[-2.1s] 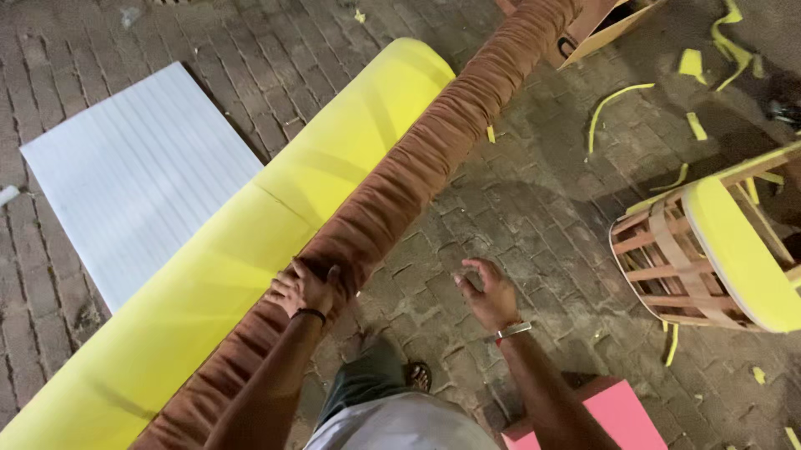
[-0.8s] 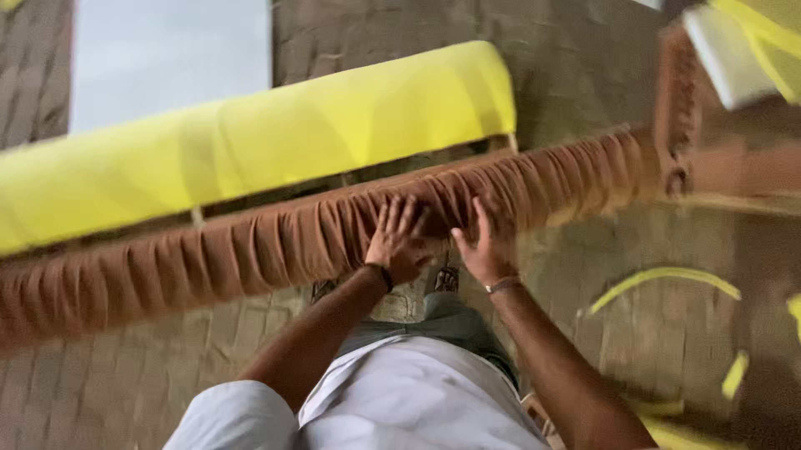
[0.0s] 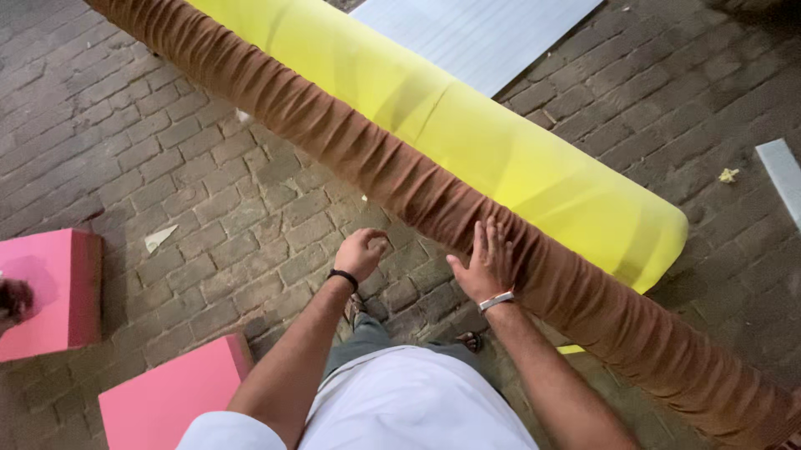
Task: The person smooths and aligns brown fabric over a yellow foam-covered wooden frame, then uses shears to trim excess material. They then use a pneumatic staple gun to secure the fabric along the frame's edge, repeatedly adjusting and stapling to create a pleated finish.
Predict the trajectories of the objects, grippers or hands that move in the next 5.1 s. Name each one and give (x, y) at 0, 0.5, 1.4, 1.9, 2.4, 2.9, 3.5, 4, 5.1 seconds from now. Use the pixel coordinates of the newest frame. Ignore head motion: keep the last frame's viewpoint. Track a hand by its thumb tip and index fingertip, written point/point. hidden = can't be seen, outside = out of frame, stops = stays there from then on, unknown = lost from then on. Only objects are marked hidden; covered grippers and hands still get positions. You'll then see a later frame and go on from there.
brown pleated fabric: (407, 185) (407, 185) (407, 185) (407, 185) (407, 185) (407, 185) (134, 32) (125, 27) (156, 48)
left hand: (384, 244)/(384, 235) (276, 195)/(280, 190) (124, 100)/(131, 101) (48, 65)/(56, 66) (56, 8)/(68, 10) outside (141, 23)/(144, 26) (136, 10)/(138, 14) (159, 38)/(167, 38)
right hand: (451, 258)/(482, 219) (317, 199)/(338, 165) (176, 78)/(188, 51) (76, 29)/(88, 3) (100, 10)/(118, 11) (104, 11)/(117, 15) (99, 21)/(104, 28) (101, 31)/(106, 32) (143, 47)/(144, 50)

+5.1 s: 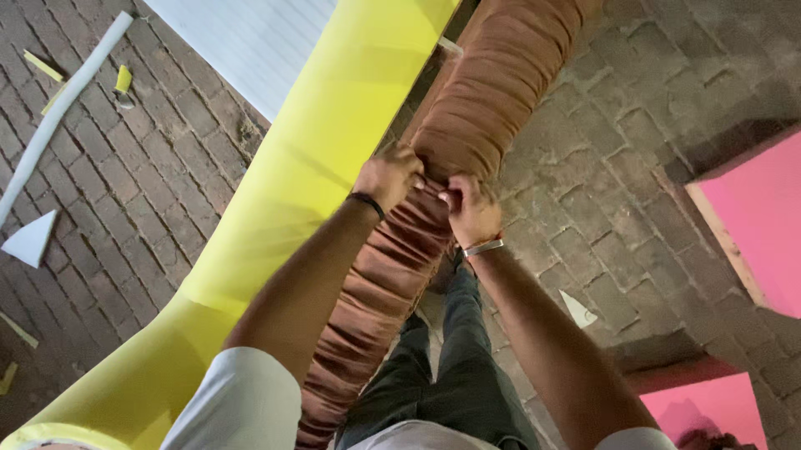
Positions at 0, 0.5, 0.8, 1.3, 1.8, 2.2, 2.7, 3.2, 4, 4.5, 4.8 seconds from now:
brown pleated fabric: (444, 169) (430, 175) (431, 186) (421, 197) (413, 211) (407, 228) (401, 233) (396, 243) (381, 272) (375, 288) (359, 318)
left hand: (421, 177)/(419, 166) (395, 194)/(404, 183) (379, 173)/(380, 161) (358, 179)/(358, 169) (370, 207)/(371, 205) (370, 248)/(371, 246) (363, 254)/(364, 239) (356, 255)/(353, 255) (347, 291)/(347, 288) (342, 295)/(346, 289) (313, 278)/(317, 269)
right hand: (444, 191)/(456, 177) (432, 215)/(438, 199) (455, 209)/(463, 201) (437, 229)/(446, 220) (428, 247)/(436, 240) (410, 264)/(417, 256) (405, 269)/(416, 253) (393, 286)/(400, 273) (373, 320)/(381, 310) (374, 333)/(390, 319) (374, 344)/(390, 330)

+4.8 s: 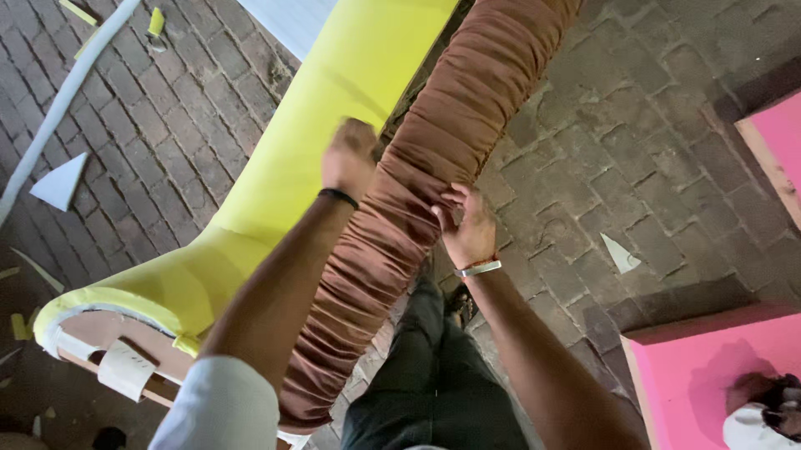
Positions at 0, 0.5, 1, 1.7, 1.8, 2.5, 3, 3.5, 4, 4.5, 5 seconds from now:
brown pleated fabric: (419, 175) (414, 190) (403, 209) (410, 199) (410, 200) (414, 202) (404, 212) (405, 210) (396, 223) (396, 219) (390, 235)
left hand: (367, 142)/(372, 132) (384, 171)/(386, 171) (369, 212)/(375, 211) (382, 202)/(383, 194) (377, 192)/(384, 194) (373, 202)/(388, 179) (372, 233)/(379, 211) (359, 212)/(358, 215) (349, 247)/(354, 245) (357, 236)/(357, 224) (339, 302)/(338, 267)
right hand: (434, 207)/(454, 186) (438, 199)/(445, 193) (402, 235)/(421, 219) (415, 223)/(430, 207) (419, 219)/(424, 209) (432, 215)/(441, 209) (406, 251)/(424, 236) (420, 247)/(429, 244) (395, 266)/(398, 258) (403, 257)/(415, 246) (360, 325)/(375, 298)

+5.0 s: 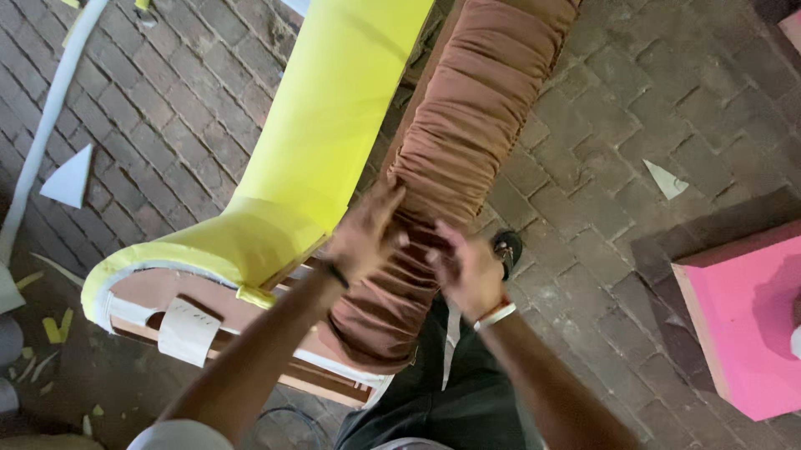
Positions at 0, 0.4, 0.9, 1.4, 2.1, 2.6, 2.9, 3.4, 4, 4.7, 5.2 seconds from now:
brown pleated fabric: (453, 156) (445, 158) (459, 120) (451, 106) (538, 67) (356, 198) (356, 198) (356, 198) (356, 198) (356, 198) hidden
left hand: (403, 237)/(397, 200) (377, 315)/(371, 270) (365, 356)/(336, 318) (383, 338)/(378, 338) (375, 300)/(372, 295) (403, 303)/(366, 264) (423, 294)/(380, 244) (428, 254)/(394, 200) (422, 326)/(381, 302) outside outside
right hand: (431, 257)/(443, 227) (394, 340)/(390, 297) (419, 208)/(419, 156) (412, 300)/(409, 279) (454, 270)/(456, 250) (394, 301)/(396, 280) (425, 289)/(432, 271) (430, 261)/(435, 240) (355, 282)/(348, 266) outside outside

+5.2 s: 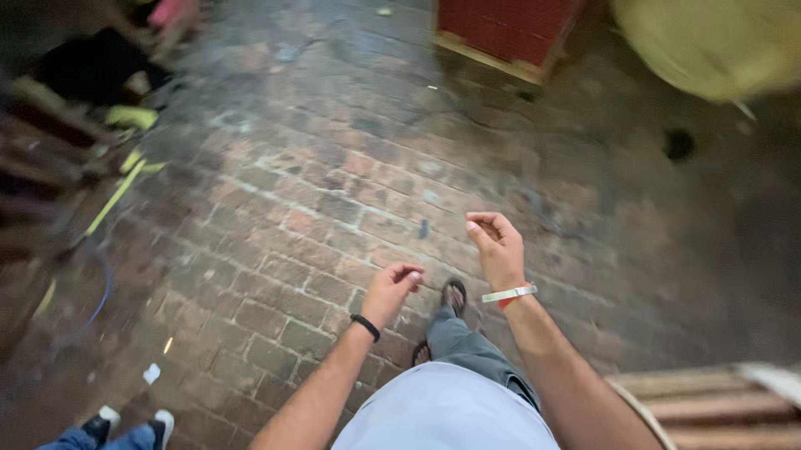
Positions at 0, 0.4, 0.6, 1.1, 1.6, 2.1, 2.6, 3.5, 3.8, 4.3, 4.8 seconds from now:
left hand: (416, 274)/(422, 271) (284, 142)/(288, 140) (238, 115)/(243, 113) (112, 52)/(117, 51) outside outside outside outside outside outside outside
right hand: (472, 226)/(471, 218) (323, 56)/(322, 55) (257, 18)/(256, 19) outside outside outside outside outside outside outside outside

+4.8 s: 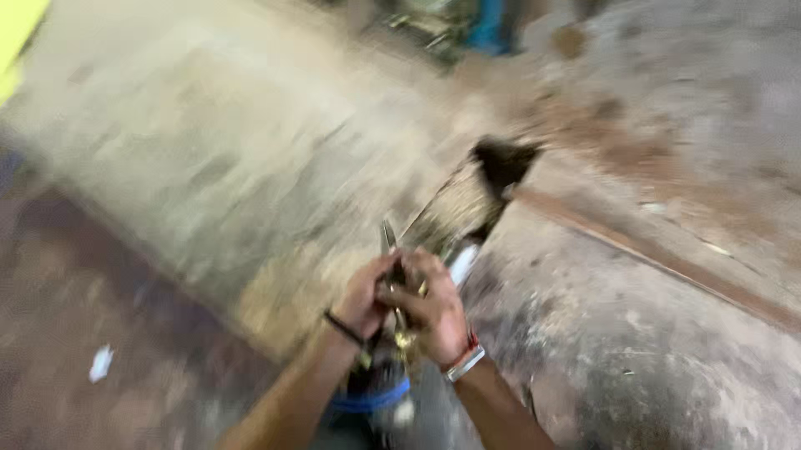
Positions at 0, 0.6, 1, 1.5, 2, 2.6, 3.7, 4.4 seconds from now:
large metal shears: (398, 288) outside outside hidden hidden hidden hidden hidden
left hand: (388, 251)/(401, 265) outside outside unknown
right hand: (403, 310)/(396, 293) outside outside outside unknown

